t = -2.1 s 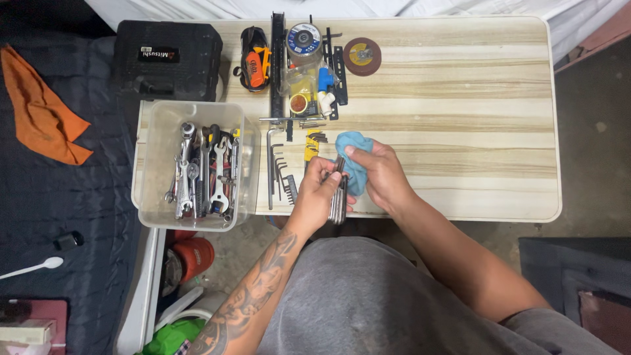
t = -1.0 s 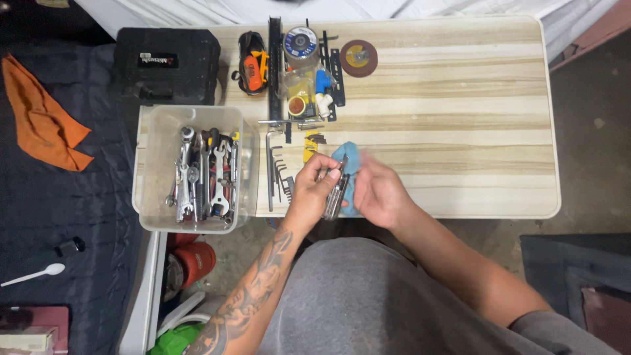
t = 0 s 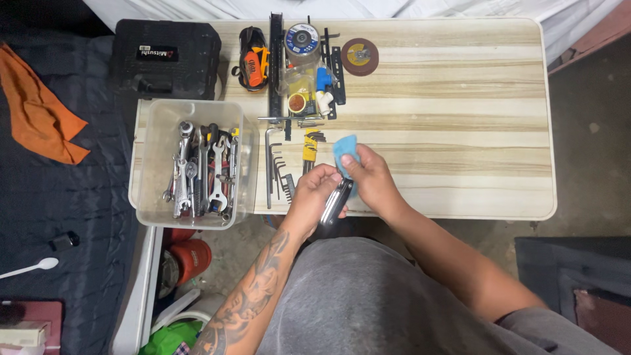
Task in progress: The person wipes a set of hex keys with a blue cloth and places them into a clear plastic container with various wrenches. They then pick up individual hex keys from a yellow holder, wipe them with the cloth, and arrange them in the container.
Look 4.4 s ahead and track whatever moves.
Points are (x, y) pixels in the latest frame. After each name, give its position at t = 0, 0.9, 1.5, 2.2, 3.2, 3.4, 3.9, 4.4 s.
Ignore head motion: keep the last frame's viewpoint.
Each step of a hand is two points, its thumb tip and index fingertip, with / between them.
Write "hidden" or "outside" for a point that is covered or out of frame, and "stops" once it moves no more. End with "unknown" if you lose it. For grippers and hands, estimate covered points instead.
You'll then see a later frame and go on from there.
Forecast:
blue cloth: (345, 154) (353, 183) (353, 174) (348, 155) (348, 164) (346, 152) (340, 162) (357, 161)
folding hex key set: (336, 200) (338, 181) (330, 198) (334, 195) (335, 200) (327, 196) (318, 190) (324, 186)
left hand: (337, 176)/(342, 179) (339, 184)/(332, 173) (329, 172)/(335, 178) (334, 173)/(334, 176) (331, 183)/(338, 185) (319, 173)/(330, 178) (311, 165)/(326, 166) (324, 166)/(332, 158)
right hand: (343, 157)/(338, 157) (347, 163)/(350, 166) (341, 167)/(337, 160) (344, 160)/(342, 147) (358, 151)/(355, 147) (361, 144)/(347, 144) (357, 159)/(342, 151) (370, 158)/(349, 150)

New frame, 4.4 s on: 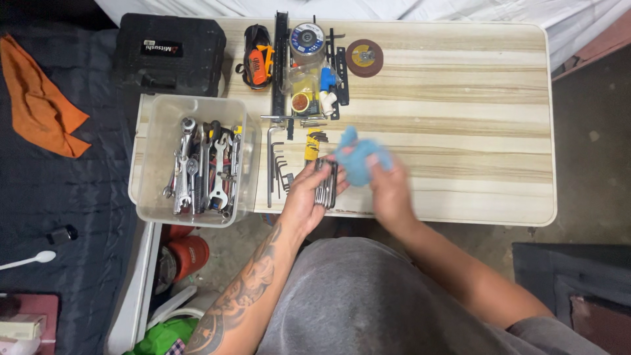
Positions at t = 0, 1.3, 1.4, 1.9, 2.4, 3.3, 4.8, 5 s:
blue cloth: (359, 159) (325, 178) (318, 167) (324, 179) (353, 170) (350, 171) (356, 158) (356, 158)
folding hex key set: (325, 183) hidden hidden (321, 179) (318, 179) hidden (198, 156) (206, 135)
left hand: (326, 163)/(334, 155) (307, 160)/(317, 152) (303, 158)/(315, 153) (304, 152)/(316, 151) (313, 160)/(323, 160) (313, 160)/(327, 158) (203, 165)/(202, 147) (209, 137)/(211, 127)
right hand: (372, 156)/(351, 148) (316, 198)/(311, 163) (316, 202)/(307, 170) (326, 184)/(322, 174) (366, 146)/(362, 146) (315, 185)/(311, 161) (203, 170)/(195, 144) (208, 144)/(206, 128)

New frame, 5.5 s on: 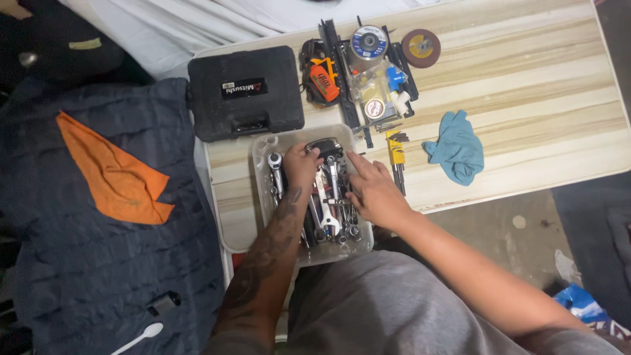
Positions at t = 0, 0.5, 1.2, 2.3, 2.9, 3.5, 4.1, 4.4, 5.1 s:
blue cloth: (456, 148) (456, 148) (456, 148) (459, 178) (454, 152) (479, 139) (481, 154) (494, 166) (485, 160)
small black bar-shaped tool: (368, 137) (368, 137) (368, 137) (374, 145) hidden hidden hidden (449, 166) (458, 168)
left hand: (318, 148)/(313, 142) (318, 146)/(312, 155) (378, 164)/(377, 154) (381, 151)/(374, 153) (456, 171)/(464, 162) (455, 155)/(460, 144) (454, 152)/(460, 150) (448, 156)/(462, 158) (456, 156)/(471, 166)
right hand: (350, 196)/(349, 181) (347, 196)/(349, 182) (393, 181)/(395, 172) (460, 171)/(457, 162) (458, 138)/(458, 138) (487, 164)/(482, 141) (493, 168)/(488, 159) (505, 148)/(498, 138) (496, 166)/(486, 156)

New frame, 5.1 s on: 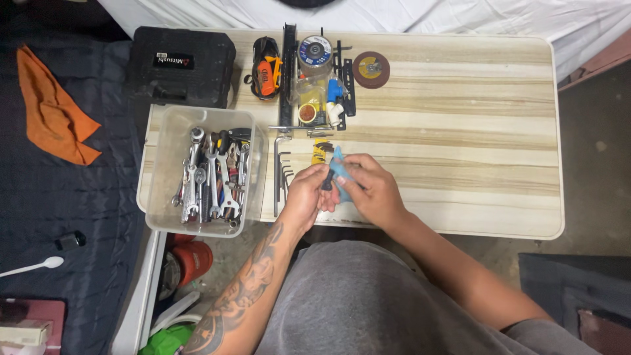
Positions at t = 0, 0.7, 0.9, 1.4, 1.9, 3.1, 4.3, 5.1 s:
blue cloth: (341, 174) (349, 178) (339, 166) (350, 169) (344, 187) (336, 194) (350, 185) (350, 185)
small black bar-shaped tool: (328, 178) (326, 170) (328, 172) (329, 167) (333, 162) (316, 161) hidden hidden
left hand: (323, 165)/(335, 177) (319, 163)/(333, 171) (324, 160)/(334, 166) (318, 162)/(329, 168) (325, 157)/(337, 152) (311, 161)/(324, 160) (227, 186)/(222, 188) (238, 167)/(227, 165)
right hand: (343, 180)/(340, 169) (349, 178)/(348, 171) (340, 184)/(336, 175) (349, 172)/(344, 159) (348, 168)/(342, 159) (348, 179)/(337, 168) (238, 184)/(234, 171) (235, 195)/(231, 176)

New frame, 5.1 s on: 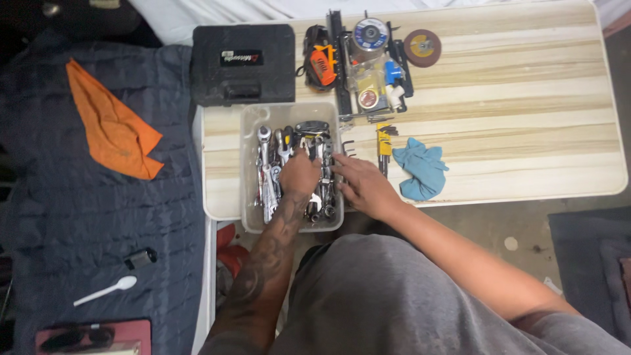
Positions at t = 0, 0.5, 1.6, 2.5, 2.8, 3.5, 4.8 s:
blue cloth: (421, 170) (421, 170) (421, 170) (414, 180) (429, 175) (416, 201) (435, 177)
white plastic pipe fitting: (394, 96) (394, 96) (401, 131) (394, 160) (391, 174) (387, 171) (381, 171)
left hand: (318, 159)/(303, 159) (386, 152)/(378, 149) (395, 123)/(396, 127) (401, 153)/(421, 160) (378, 157)/(400, 168) (392, 160)/(393, 163) (379, 151)/(386, 166)
right hand: (341, 187)/(333, 168) (392, 142)/(393, 134) (409, 121)/(409, 120) (417, 148)/(413, 150) (464, 136)/(449, 134) (418, 180)/(405, 178) (464, 165)/(446, 159)

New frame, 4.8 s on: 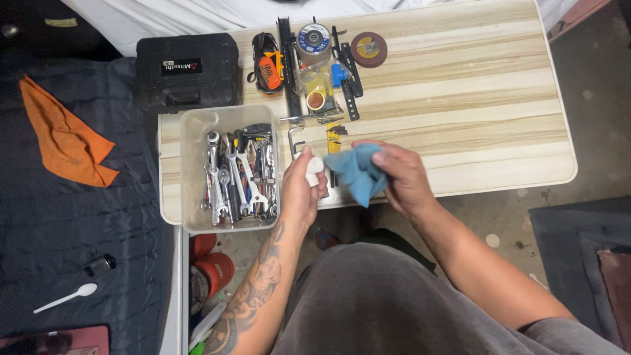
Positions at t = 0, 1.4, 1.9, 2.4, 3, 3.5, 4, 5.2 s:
blue cloth: (358, 172) (327, 191) (344, 180) (343, 172) (330, 183) (358, 191) (357, 200) (371, 150)
white plastic pipe fitting: (314, 170) (311, 164) (332, 156) (330, 171) (328, 185) (337, 175) (340, 174) (381, 165)
left hand: (305, 149)/(316, 164) (290, 155)/(313, 155) (326, 157)/(330, 145) (330, 179)/(339, 153) (326, 169)/(330, 169) (339, 181)/(333, 156) (339, 180)/(334, 162) (371, 143)/(380, 165)
right hand: (379, 158)/(364, 153) (328, 199)/(323, 182) (360, 163)/(349, 169) (340, 181)/(339, 171) (338, 176)/(327, 159) (355, 167)/(350, 165) (351, 153)/(352, 170) (381, 142)/(377, 145)

